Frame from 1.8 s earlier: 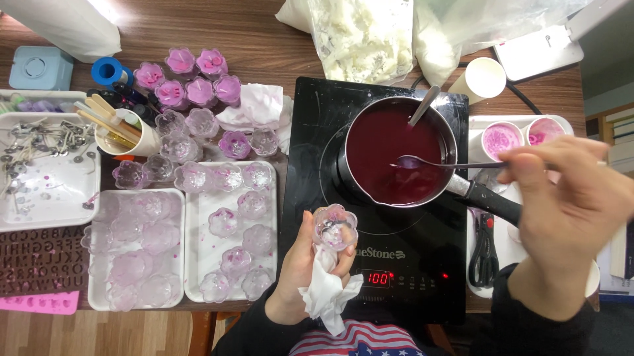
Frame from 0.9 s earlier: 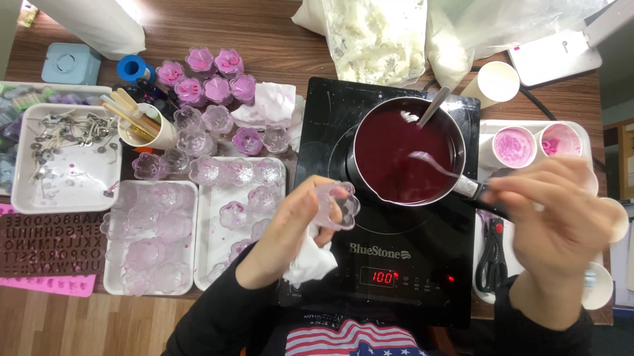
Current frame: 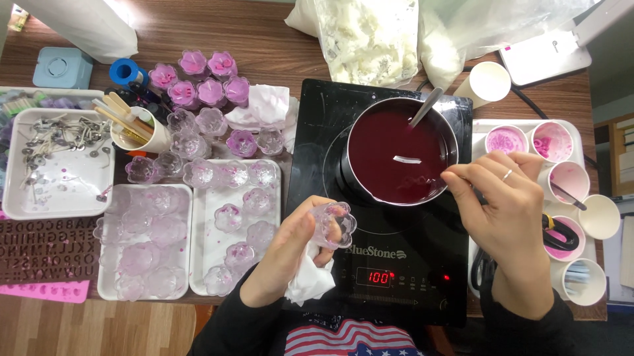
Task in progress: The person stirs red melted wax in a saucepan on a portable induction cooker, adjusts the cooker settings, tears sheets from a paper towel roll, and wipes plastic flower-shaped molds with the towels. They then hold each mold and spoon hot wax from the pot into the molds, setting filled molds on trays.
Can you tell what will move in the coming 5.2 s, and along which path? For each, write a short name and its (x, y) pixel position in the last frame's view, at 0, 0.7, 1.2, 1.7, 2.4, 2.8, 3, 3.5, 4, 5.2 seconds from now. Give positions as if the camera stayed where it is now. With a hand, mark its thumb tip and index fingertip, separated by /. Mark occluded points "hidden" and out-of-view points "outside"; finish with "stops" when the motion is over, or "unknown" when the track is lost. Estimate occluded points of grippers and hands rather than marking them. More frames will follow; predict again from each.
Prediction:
clear plastic flower-shaped mold: (332, 225) (328, 218) (328, 216) (329, 199) (351, 178) (369, 178) (371, 179) (370, 184) (371, 192) (360, 166)
crumpled white paper towel: (309, 279) (307, 273) (309, 271) (308, 249) (324, 227) (339, 228) (341, 231) (343, 233) (340, 231) (332, 216)
long metal spoon with round bowl: (432, 181) (467, 167) (467, 168) (466, 171) (503, 184) (434, 213) (424, 213) (427, 214) (428, 235) (475, 173)
left hand: (309, 213)/(341, 213) (303, 207)/(330, 203) (300, 202)/(332, 202) (304, 179)/(336, 183) (323, 148)/(357, 162) (344, 146)/(376, 158) (346, 149)/(376, 157) (347, 154)/(377, 163) (352, 169)/(379, 167) (338, 153)/(360, 145)
right hand: (443, 171)/(449, 173) (520, 163)/(514, 169) (527, 168)/(519, 167) (526, 176)/(516, 176) (603, 228)/(575, 204) (543, 277)/(521, 241) (508, 265)/(494, 251) (518, 248)/(503, 228) (520, 277)/(500, 251) (570, 178)/(544, 192)

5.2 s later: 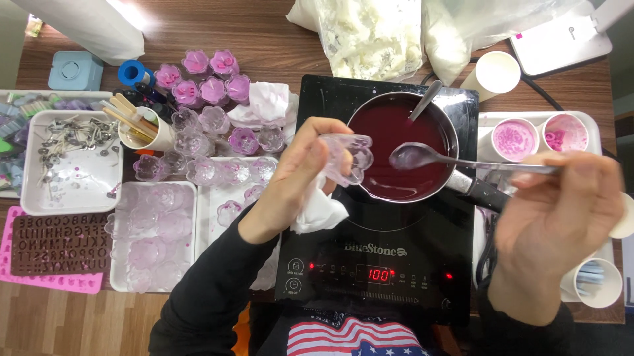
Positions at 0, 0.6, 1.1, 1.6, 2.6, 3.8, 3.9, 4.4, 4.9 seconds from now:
clear plastic flower-shaped mold: (346, 159) (310, 192) (301, 213) (312, 203) (337, 177) (363, 188) stops
crumpled white paper towel: (318, 210) (288, 246) (285, 264) (293, 256) (307, 215) (324, 229) stops
long metal spoon with round bowl: (471, 164) (426, 180) (449, 169) (447, 176) (483, 173) (418, 229) (428, 224) (436, 215) (418, 225)
left hand: (321, 146)/(348, 137) (276, 173)/(312, 169) (267, 193)/(306, 190) (280, 184)/(315, 186) (314, 139)/(345, 164) (338, 155)/(375, 172) stops
right hand: (571, 168)/(543, 184) (446, 177)/(452, 180) (496, 164)/(494, 169) (482, 176)/(489, 182) (540, 197)/(529, 188) (508, 259)/(491, 243) (526, 244)/(502, 230) (556, 232)/(528, 222) (514, 257)/(494, 233)

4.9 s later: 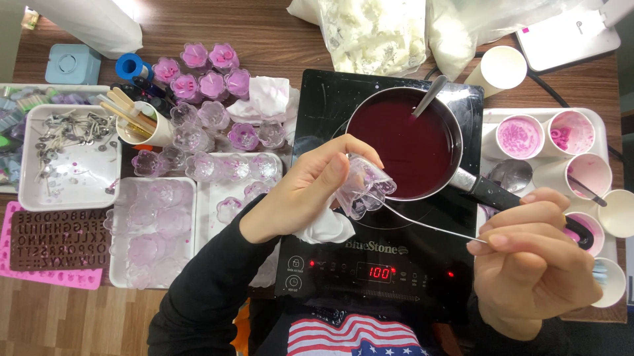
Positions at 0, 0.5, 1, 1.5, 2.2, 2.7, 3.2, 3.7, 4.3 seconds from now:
clear plastic flower-shaped mold: (364, 187) (364, 187) (363, 186) (367, 177) (357, 172) (357, 174) (359, 178) (366, 181) (366, 186)
long metal spoon with round bowl: (424, 225) (419, 232) (411, 248) (412, 229) (408, 213) (426, 224) (427, 221) (429, 228) (439, 217)
left hand: (344, 156)/(376, 169) (345, 153)/(377, 171) (350, 155)/(372, 173) (345, 152)/(373, 164) (327, 146)/(355, 165) (335, 159)/(356, 157) (341, 180)/(354, 153) (349, 188)/(362, 156) (351, 196)/(360, 162)
right hand: (526, 261)/(504, 235) (475, 291)/(481, 279) (464, 317)/(463, 317) (461, 264)/(477, 267) (456, 275)/(463, 288) (474, 280)/(484, 295) (476, 275)/(477, 291) (497, 259)/(520, 261) (558, 242)/(533, 226)

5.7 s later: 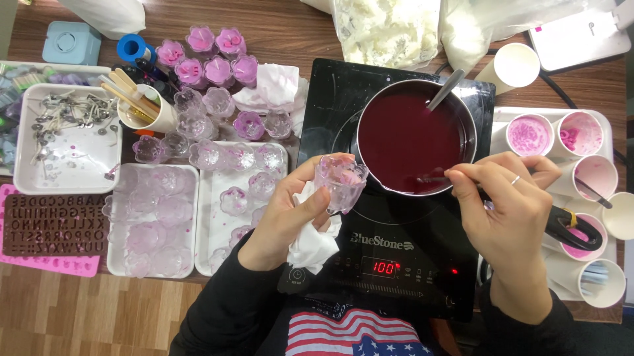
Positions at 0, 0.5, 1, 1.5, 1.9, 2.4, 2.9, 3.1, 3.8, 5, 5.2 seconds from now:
clear plastic flower-shaped mold: (341, 183) (331, 180) (322, 185) (333, 198) (353, 214) (447, 250) (528, 297) (542, 296) (565, 287) (494, 257) (452, 238)
crumpled white paper towel: (313, 242) (309, 244) (304, 247) (311, 261) (328, 276) (415, 319) outside outside (544, 352) (469, 328) (429, 312)
long metal spoon with round bowl: (436, 177) (427, 176) (459, 171) (497, 170) (508, 168) (466, 198) (573, 298) (575, 293) (556, 241) (565, 250) (565, 250)
left hand: (329, 192)/(347, 160) (321, 192)/(341, 159) (314, 195)/(330, 163) (322, 209)/(338, 173) (349, 229)/(356, 193) (446, 266)/(443, 226) (532, 312)/(521, 274) (548, 310)/(535, 278) (570, 293)/(556, 272) (499, 279)/(491, 234) (452, 256)/(449, 216)
right hand: (449, 168)/(457, 178) (436, 172)/(447, 173) (482, 172)/(489, 175) (585, 179)/(573, 178) (576, 181)/(565, 180) (534, 249)/(528, 240) outside (633, 350)/(629, 344) (573, 276)/(576, 272) (584, 175)/(599, 151) (511, 117)/(522, 91)

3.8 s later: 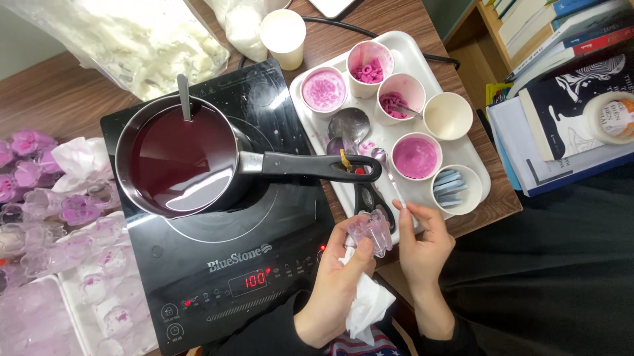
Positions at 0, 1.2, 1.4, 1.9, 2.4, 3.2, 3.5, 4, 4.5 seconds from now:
clear plastic flower-shaped mold: (371, 231) (223, 255) (178, 257) (139, 260) (139, 257) (132, 259) (130, 258) (143, 260) (155, 263)
crumpled white paper towel: (368, 304) (220, 333) (178, 337) (139, 334) (138, 329) (137, 330) (136, 328) (146, 331) (158, 336)
long metal spoon with round bowl: (393, 183) (378, 188) stops
long metal spoon with small oval bowl: (184, 97) (184, 97) (184, 97) (192, 108) (203, 104) (84, 146) (84, 144) (119, 155) (164, 166)
left hand: (365, 238)/(368, 220) (215, 277)/(229, 232) (164, 279)/(186, 234) (126, 277)/(150, 235) (127, 273)/(147, 236) (118, 275)/(141, 236) (116, 275)/(138, 236) (130, 278)/(152, 238) (145, 281)/(163, 241)
right hand: (405, 210)/(408, 205) (229, 155)/(218, 132) (160, 134)/(155, 109) (165, 94)/(171, 78) (176, 90)/(188, 81) (22, 118)/(17, 114) (23, 130)/(23, 121) (73, 149)/(82, 138) (144, 172)/(161, 156)

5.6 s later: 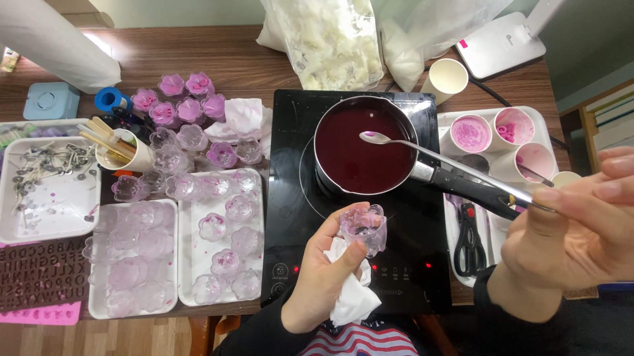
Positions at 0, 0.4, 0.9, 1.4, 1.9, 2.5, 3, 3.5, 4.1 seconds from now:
clear plastic flower-shaped mold: (364, 228) (372, 230) (430, 259) (500, 306) (527, 290) (523, 280) (521, 280) (473, 272) (332, 238)
crumpled white paper towel: (354, 296) (361, 297) (410, 334) outside (508, 355) (506, 346) (503, 345) (466, 345) (339, 310)
long metal spoon with small oval bowl: (453, 163) (415, 173) (491, 229) (601, 320) (539, 261) (503, 239) (498, 229) stops
left hand: (362, 243)/(366, 209) (370, 245)/(374, 210) (434, 284)/(431, 234) (504, 327)/(497, 283) (532, 297)/(523, 275) (527, 286)/(517, 266) (526, 288)/(515, 264) (480, 293)/(469, 249) (332, 257)/(332, 215)
right hand: (530, 200)/(546, 199) (465, 204)/(479, 203) (590, 311)/(604, 320) outside (579, 309)/(578, 309) (514, 279)/(525, 283) (513, 285)/(526, 281) (516, 347)/(499, 307) (360, 259)/(363, 235)

